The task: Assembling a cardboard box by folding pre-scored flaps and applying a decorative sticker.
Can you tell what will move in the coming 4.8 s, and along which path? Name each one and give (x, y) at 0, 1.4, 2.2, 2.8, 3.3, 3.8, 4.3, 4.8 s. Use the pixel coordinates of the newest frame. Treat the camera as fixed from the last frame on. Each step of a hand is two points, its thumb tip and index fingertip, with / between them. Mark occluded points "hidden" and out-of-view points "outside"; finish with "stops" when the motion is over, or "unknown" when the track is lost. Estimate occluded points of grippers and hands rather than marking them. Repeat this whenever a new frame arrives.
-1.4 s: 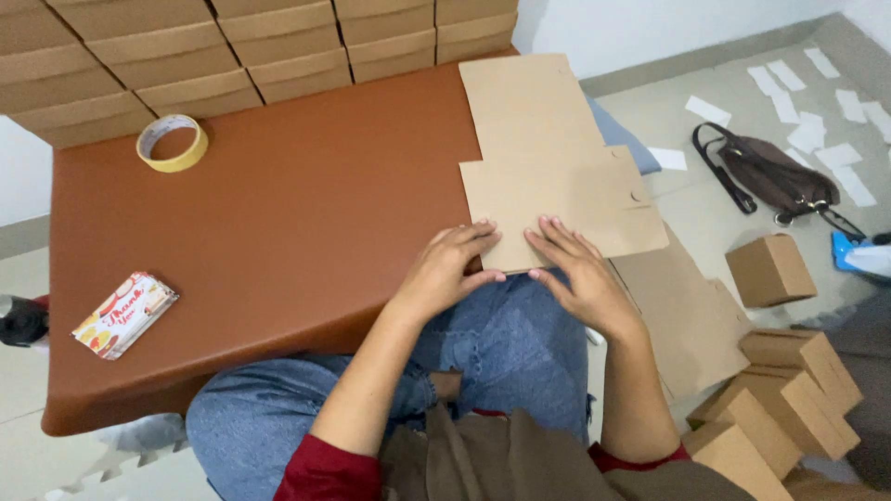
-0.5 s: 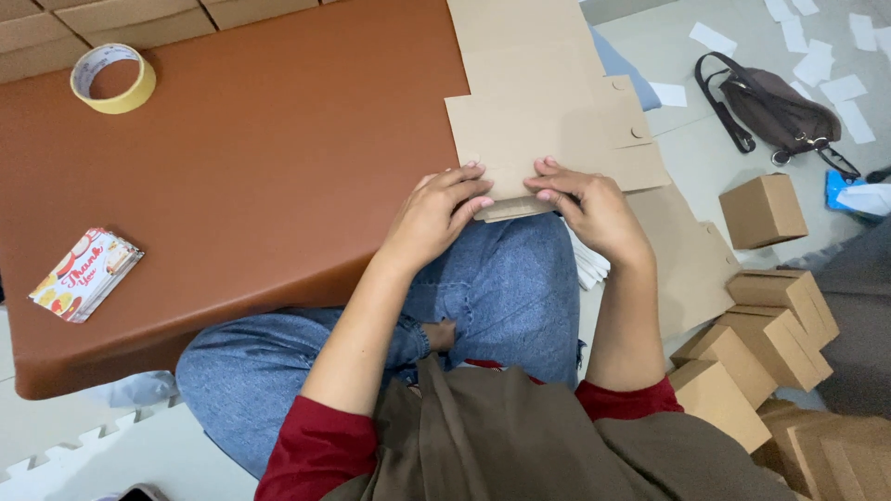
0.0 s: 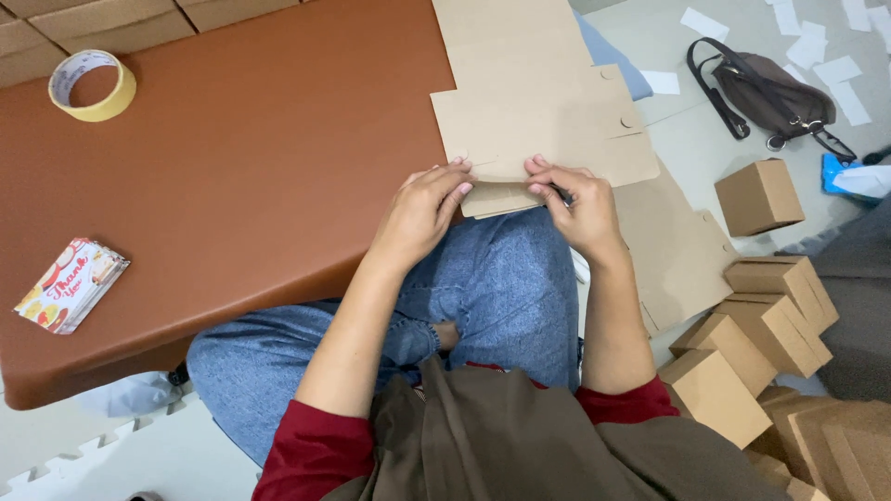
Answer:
brown cardboard box blank: (529, 100) (521, 72) (303, 157) (250, 201) (255, 177) stops
left hand: (466, 189)/(471, 183) (444, 129)/(455, 126) (185, 282)/(198, 275) (182, 315)/(155, 305) (210, 290)/(228, 263) (152, 300)/(163, 247) (262, 318)/(223, 256) (252, 317)/(227, 259)
right hand: (532, 186)/(526, 186) (520, 206)/(498, 186) (473, 263)/(502, 204) (411, 216)/(420, 175) (347, 267)/(343, 213) (207, 372)/(177, 284) (357, 282)/(343, 205) (386, 252)/(358, 229)

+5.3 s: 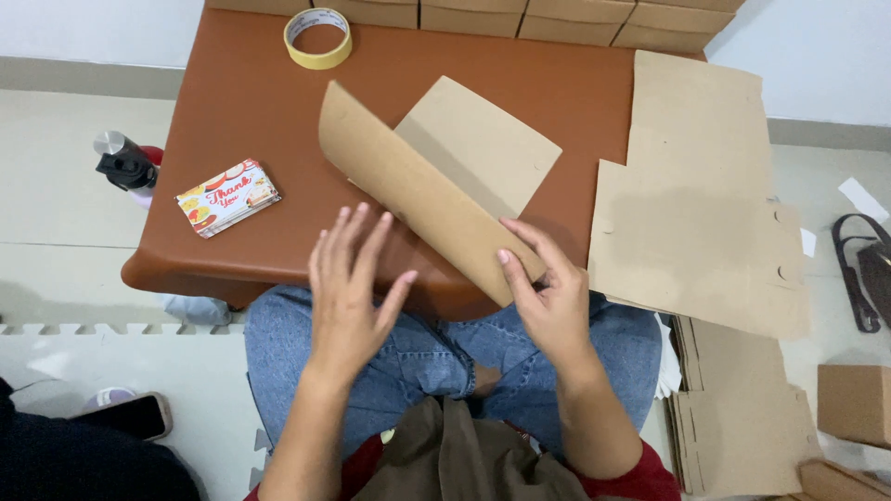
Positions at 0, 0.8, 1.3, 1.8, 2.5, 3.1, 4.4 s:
brown cardboard box blank: (448, 181) (437, 189) (440, 206) (448, 215) (454, 214) (441, 209) (423, 190)
left hand: (414, 275)/(389, 217) (384, 193)/(344, 151) (436, 206)/(408, 165) (456, 225)/(452, 186) (462, 229)/(463, 188) (467, 333)/(482, 257) (397, 239)/(404, 207)
right hand: (501, 257)/(502, 224) (479, 239)/(493, 215) (450, 291)/(453, 270) (515, 253)/(541, 228) (490, 161)/(500, 132) (518, 267)/(525, 243) (424, 269)/(414, 238)

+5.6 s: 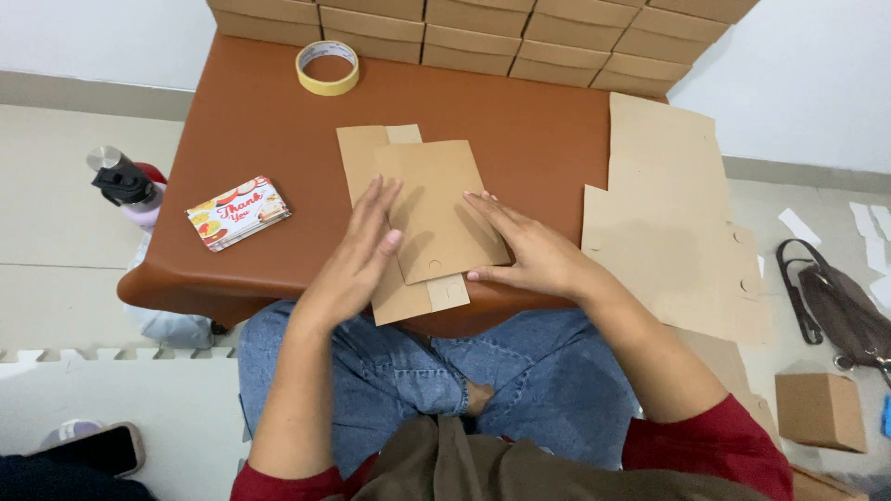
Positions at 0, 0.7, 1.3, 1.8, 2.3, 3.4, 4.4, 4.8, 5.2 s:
brown cardboard box blank: (425, 216) (452, 145) (455, 145) (470, 175) (476, 181) (463, 178) (465, 173) stops
left hand: (395, 232)/(397, 183) (379, 234)/(376, 190) (402, 252)/(373, 194) (456, 294)/(467, 281) (491, 298)/(493, 262) (394, 285)/(335, 240) (433, 260)/(370, 203) (428, 259)/(434, 198) (439, 251)/(444, 220)
right hand: (471, 280)/(469, 196) (531, 110)/(525, 107) (523, 221)/(509, 215) (559, 280)/(542, 258) (484, 340)/(499, 272) (461, 300)/(456, 264) (504, 271)/(549, 228) (498, 276)/(544, 222) (496, 274)/(540, 216)

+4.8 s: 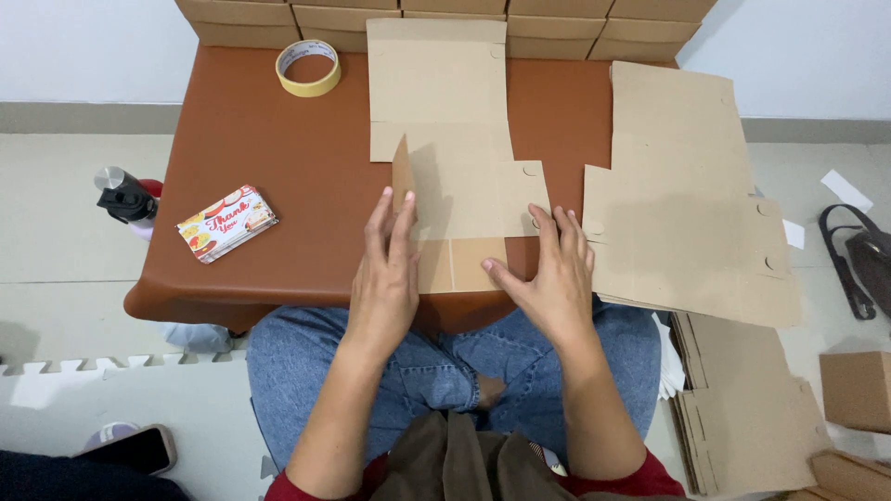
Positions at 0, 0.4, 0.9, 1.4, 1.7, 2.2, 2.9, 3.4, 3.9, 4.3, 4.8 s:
brown cardboard box blank: (448, 167) (448, 164) (446, 161) (441, 154) (443, 155) (447, 201) (449, 196) (453, 192) (455, 195) (456, 193) (460, 204)
left hand: (411, 256)/(410, 194) (423, 246)/(428, 215) (436, 223)/(424, 187) (438, 190)/(416, 155) (439, 175)/(425, 150) (433, 219)/(397, 179) (434, 184)/(419, 152) (419, 158)/(391, 115) (424, 161)/(419, 128) (442, 129)/(422, 104) (434, 116)/(422, 90)
right hand: (486, 268)/(531, 210) (483, 267)/(527, 204) (480, 259)/(493, 194) (463, 206)/(475, 167) (461, 183)/(466, 156) (470, 227)/(482, 196) (469, 193)/(479, 152) (488, 154)/(516, 134) (488, 157)/(507, 116) (479, 154)/(478, 108) (462, 108)/(478, 92)

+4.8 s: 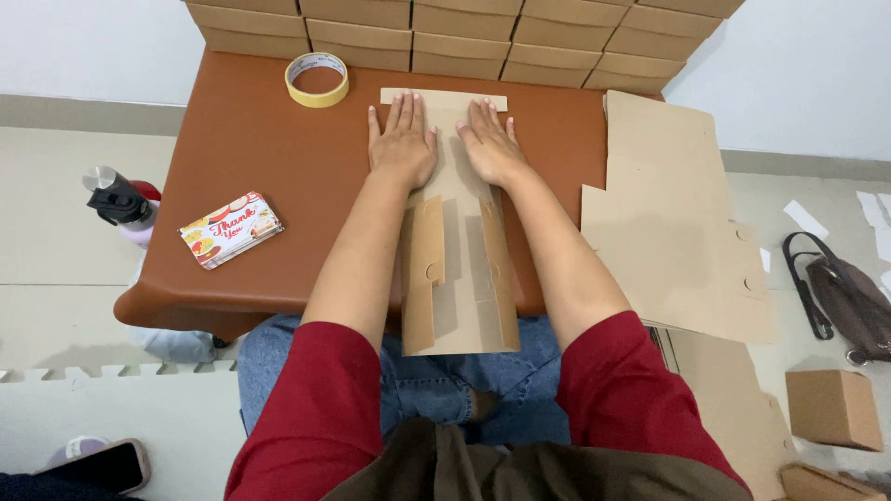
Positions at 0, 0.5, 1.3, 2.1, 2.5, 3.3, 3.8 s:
brown cardboard box blank: (454, 216) (455, 217) (458, 217) (423, 198) (395, 238) (401, 229) (385, 228)
left hand: (431, 128)/(418, 102) (421, 120)/(422, 101) (423, 106)/(415, 72) (281, 141)/(272, 121) (234, 289)/(189, 252) (501, 297)/(506, 299) (500, 293)/(498, 305)
right hand: (460, 121)/(474, 105) (487, 126)/(482, 102) (484, 124)/(476, 88) (585, 225)/(580, 189) (544, 288)/(548, 280) (545, 271)/(547, 270) (522, 273)/(522, 275)

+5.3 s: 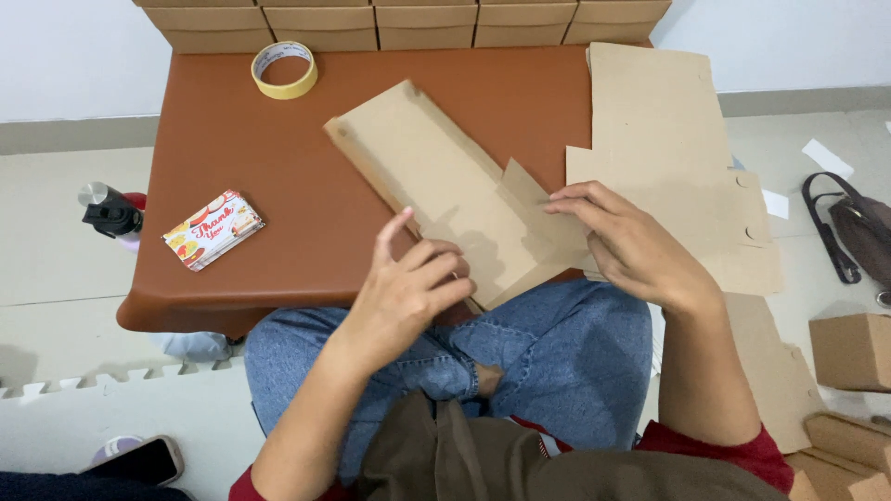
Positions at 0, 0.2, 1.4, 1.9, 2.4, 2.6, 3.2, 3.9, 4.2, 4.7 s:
brown cardboard box blank: (448, 198) (460, 183) (434, 174) (435, 173) (433, 176) (407, 179) (417, 184) (431, 177) (428, 179) (434, 174)
left hand: (462, 281)/(460, 290) (400, 247)/(413, 255) (421, 264)/(422, 260) (442, 286)/(427, 262) (390, 275)/(390, 269) (371, 267)/(363, 246) (407, 251)/(414, 256) (421, 255)/(425, 266) (422, 245)/(419, 255) (415, 253)/(413, 228)
right hand: (602, 228)/(553, 210) (578, 231)/(537, 219) (443, 254)/(447, 270) (440, 252)/(444, 265) (442, 257)/(426, 207) (484, 227)/(474, 198) (451, 232)/(459, 228) (431, 233)/(437, 236) (428, 237)/(433, 245) (435, 258)/(434, 238)

